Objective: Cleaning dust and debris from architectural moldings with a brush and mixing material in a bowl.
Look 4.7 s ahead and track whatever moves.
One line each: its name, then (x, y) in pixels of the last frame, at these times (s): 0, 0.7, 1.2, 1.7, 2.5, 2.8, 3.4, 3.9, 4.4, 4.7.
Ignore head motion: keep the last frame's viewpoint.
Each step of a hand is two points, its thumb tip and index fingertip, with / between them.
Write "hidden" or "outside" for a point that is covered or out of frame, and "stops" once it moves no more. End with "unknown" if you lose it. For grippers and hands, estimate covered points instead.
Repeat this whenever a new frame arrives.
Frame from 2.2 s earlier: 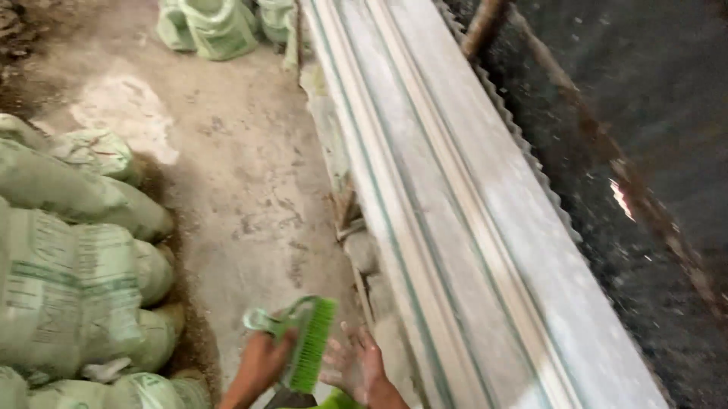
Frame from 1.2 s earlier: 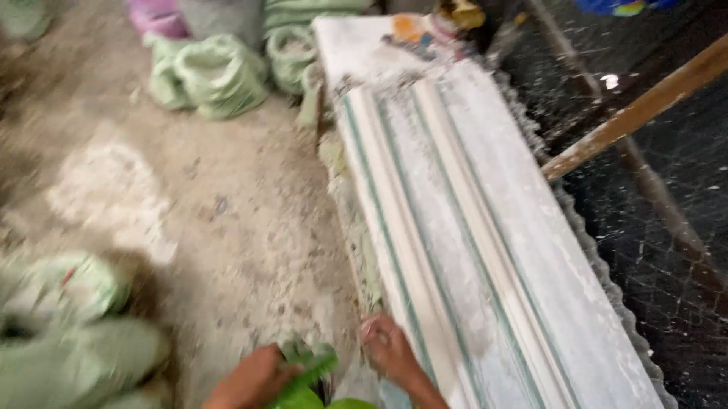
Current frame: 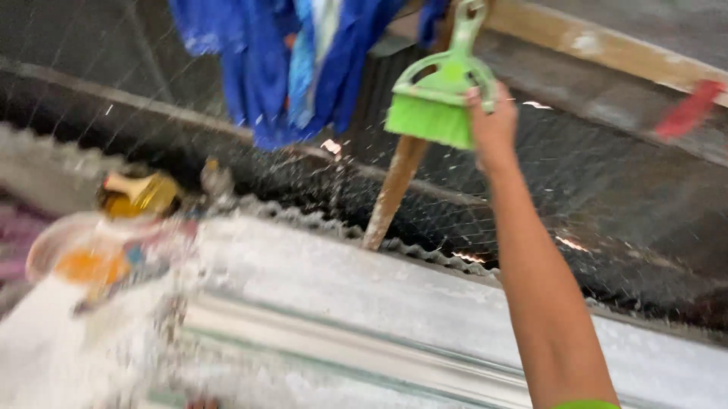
green hand brush: (441, 93) (400, 121) hidden hidden hidden hidden hidden hidden hidden hidden
orange plastic bucket: (61, 240) (61, 240) (61, 240) (61, 240) (65, 248) outside outside outside (20, 372) (18, 368)
small grey rectangular scoop: hidden hidden (81, 275) (81, 275) (68, 268) outside outside (64, 242) stops
left hand: (228, 384)/(221, 364) outside (107, 407)/(104, 372) outside (43, 285)/(47, 288) outside outside outside outside outside
right hand: (474, 89)/(482, 81) outside (159, 364)/(151, 361) (76, 322)/(76, 325) (78, 341)/(89, 319) (64, 330)/(74, 315) outside (38, 265)/(89, 220) (117, 283)/(134, 272) (123, 309)/(144, 297)

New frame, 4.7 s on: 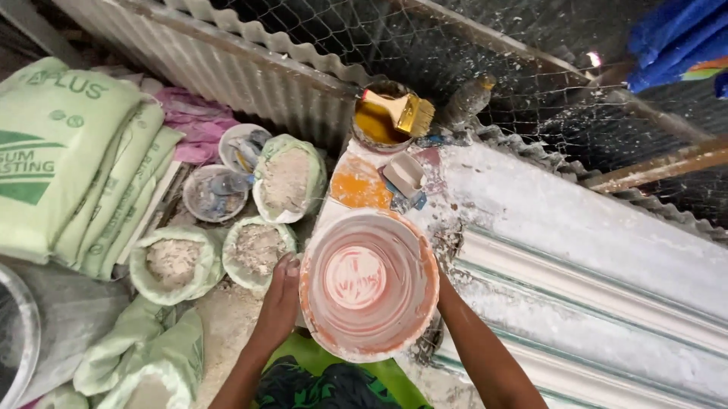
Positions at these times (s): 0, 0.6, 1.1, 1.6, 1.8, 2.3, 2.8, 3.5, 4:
orange plastic bucket: (369, 284) (367, 285) (366, 284) (345, 269) (334, 254) (332, 254) (326, 258) (329, 265) (357, 246)
purple-handled putty knife: (402, 204) (432, 232) (365, 262) (340, 255) hidden hidden hidden hidden (341, 248)
left hand: (294, 269)/(293, 253) (312, 273)/(298, 248) (370, 276)/(375, 258) (321, 282)/(335, 253) (342, 249)/(345, 238) (340, 239)/(341, 246) (354, 265)/(352, 265) (348, 249)/(348, 253) (320, 270)/(335, 251)
right hand: (414, 236)/(422, 225) (447, 247)/(447, 243) (399, 308)/(393, 295) (396, 253)/(393, 221) (368, 230)/(353, 200) (361, 226)/(343, 199) (347, 237)/(326, 212) (344, 238)/(318, 218) (403, 233)/(397, 207)

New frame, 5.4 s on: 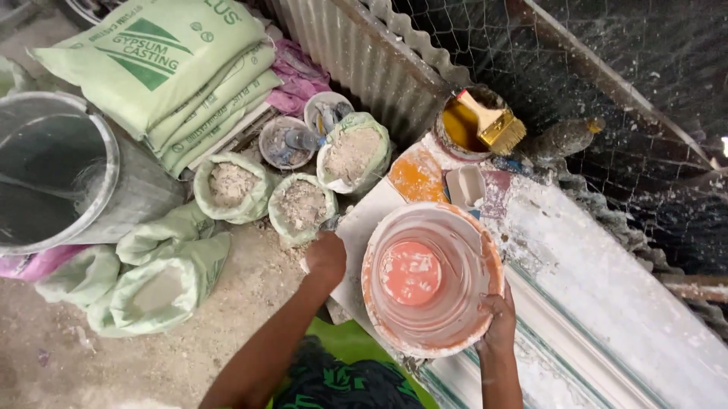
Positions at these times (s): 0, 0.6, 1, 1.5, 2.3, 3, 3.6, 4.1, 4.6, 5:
orange plastic bucket: (430, 278) (435, 280) (405, 269) (372, 225) (362, 251) (371, 265) (374, 258) (369, 252) (375, 216) (374, 225)
purple-handled putty knife: (328, 229) (281, 263) (349, 171) (389, 271) hidden hidden hidden hidden (383, 233) (390, 291)
left hand: (328, 264)/(321, 228) (275, 272)/(272, 262) (340, 183)/(340, 176) (370, 283)/(367, 281) (347, 274)/(345, 276) (366, 316)/(363, 318) (346, 272)/(341, 275) (343, 248)/(342, 241) (364, 242)/(367, 237) (373, 285)/(377, 281)
right hand: (483, 296)/(497, 270) (487, 293)/(498, 264) (469, 272)/(478, 242) (406, 218)/(404, 186) (356, 254)/(342, 224) (352, 240)/(340, 211) (342, 220)/(334, 199) (340, 209)/(339, 190) (420, 224)/(434, 205) (398, 288)/(466, 280)

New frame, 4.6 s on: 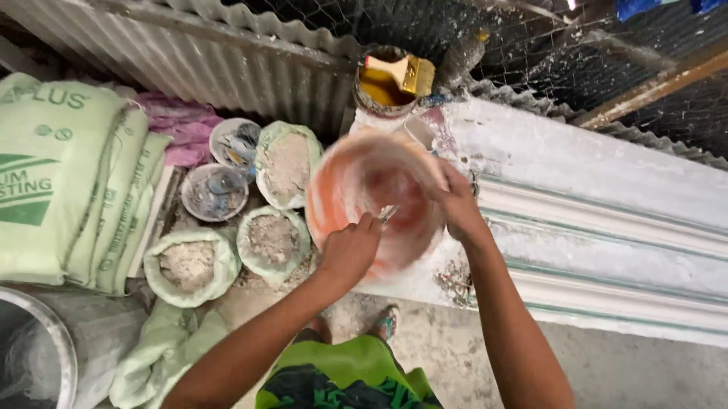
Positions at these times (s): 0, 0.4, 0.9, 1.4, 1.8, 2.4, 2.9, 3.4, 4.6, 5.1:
orange plastic bucket: (375, 207) (376, 215) (387, 225) (389, 229) (391, 223) (377, 231) (379, 229) (385, 233) (400, 224) (398, 208)
purple-handled putty knife: (383, 217) (413, 259) hidden hidden hidden hidden hidden hidden hidden hidden
left hand: (373, 234)/(372, 229) (397, 264)/(397, 258) (386, 278)/(387, 275) (355, 251)/(356, 254) (363, 254)/(358, 252) (356, 277)/(351, 271) (336, 242)/(334, 245) (385, 243)/(386, 247) (406, 244)/(399, 247) (422, 226)/(419, 227)
right hand: (418, 190)/(416, 168) (429, 251)/(473, 212) (415, 265)/(428, 251) (420, 271)/(440, 228) (421, 252)/(407, 203) (354, 218)/(336, 196) (369, 218)/(343, 198) (395, 206)/(378, 180) (405, 199)/(383, 172) (464, 210)/(490, 167)

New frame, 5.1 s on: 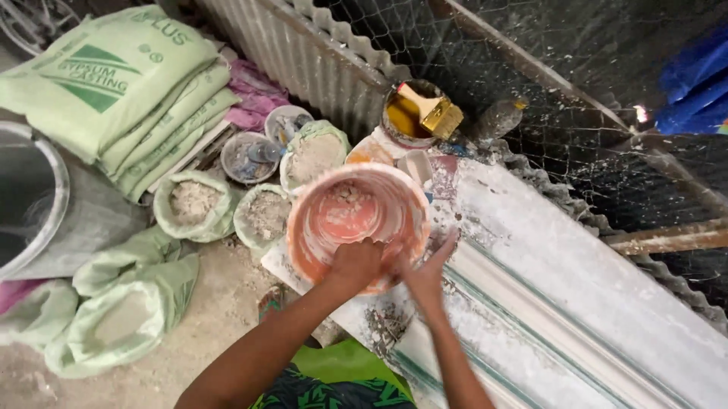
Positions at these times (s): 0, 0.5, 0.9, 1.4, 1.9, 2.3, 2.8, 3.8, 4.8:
orange plastic bucket: (357, 226) (362, 248) (340, 250) (343, 255) (338, 251) (331, 256) (330, 255) (326, 256) (322, 250)
purple-handled putty knife: hidden (375, 246) (380, 282) hidden hidden hidden hidden hidden (233, 244)
left hand: (370, 253)/(370, 254) (369, 228)/(369, 236) (371, 250)/(367, 249) (367, 281)/(362, 279) (349, 278)/(349, 274) (350, 269)/(346, 270) (336, 272)/(335, 280) (345, 281)/(337, 281) (295, 235)/(294, 230)
right hand: (395, 245)/(448, 221) (391, 237)/(381, 216) (375, 245)/(369, 226) (363, 251)/(355, 233) (365, 239)/(349, 230) (340, 231)/(315, 217) (337, 239)/(307, 222) (337, 234)/(307, 215) (340, 219)/(313, 202)

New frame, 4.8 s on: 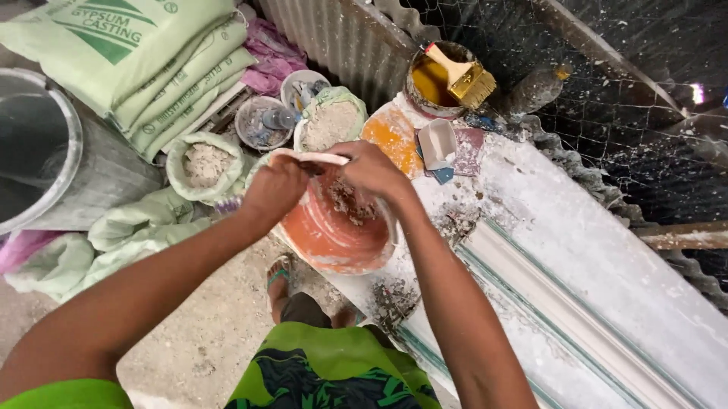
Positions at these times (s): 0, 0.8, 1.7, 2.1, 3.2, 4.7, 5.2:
orange plastic bucket: (328, 212) (383, 227) (375, 233) (359, 229) (341, 227) (409, 227) (433, 230)
purple-handled putty knife: (237, 202) hidden (420, 307) hidden hidden (326, 183) (317, 200)
left hand: (301, 198)/(301, 193) (377, 249)/(374, 252) (421, 274)/(421, 278) (363, 262)/(359, 265) (346, 265)/(349, 261) (317, 187)/(312, 183) (312, 181)/(312, 185)
right hand: (349, 180)/(320, 161) (399, 195)/(434, 141) (398, 200)/(383, 178) (387, 194)/(375, 167) (340, 199)/(320, 171) (450, 212)/(451, 179) (483, 247)/(493, 219)

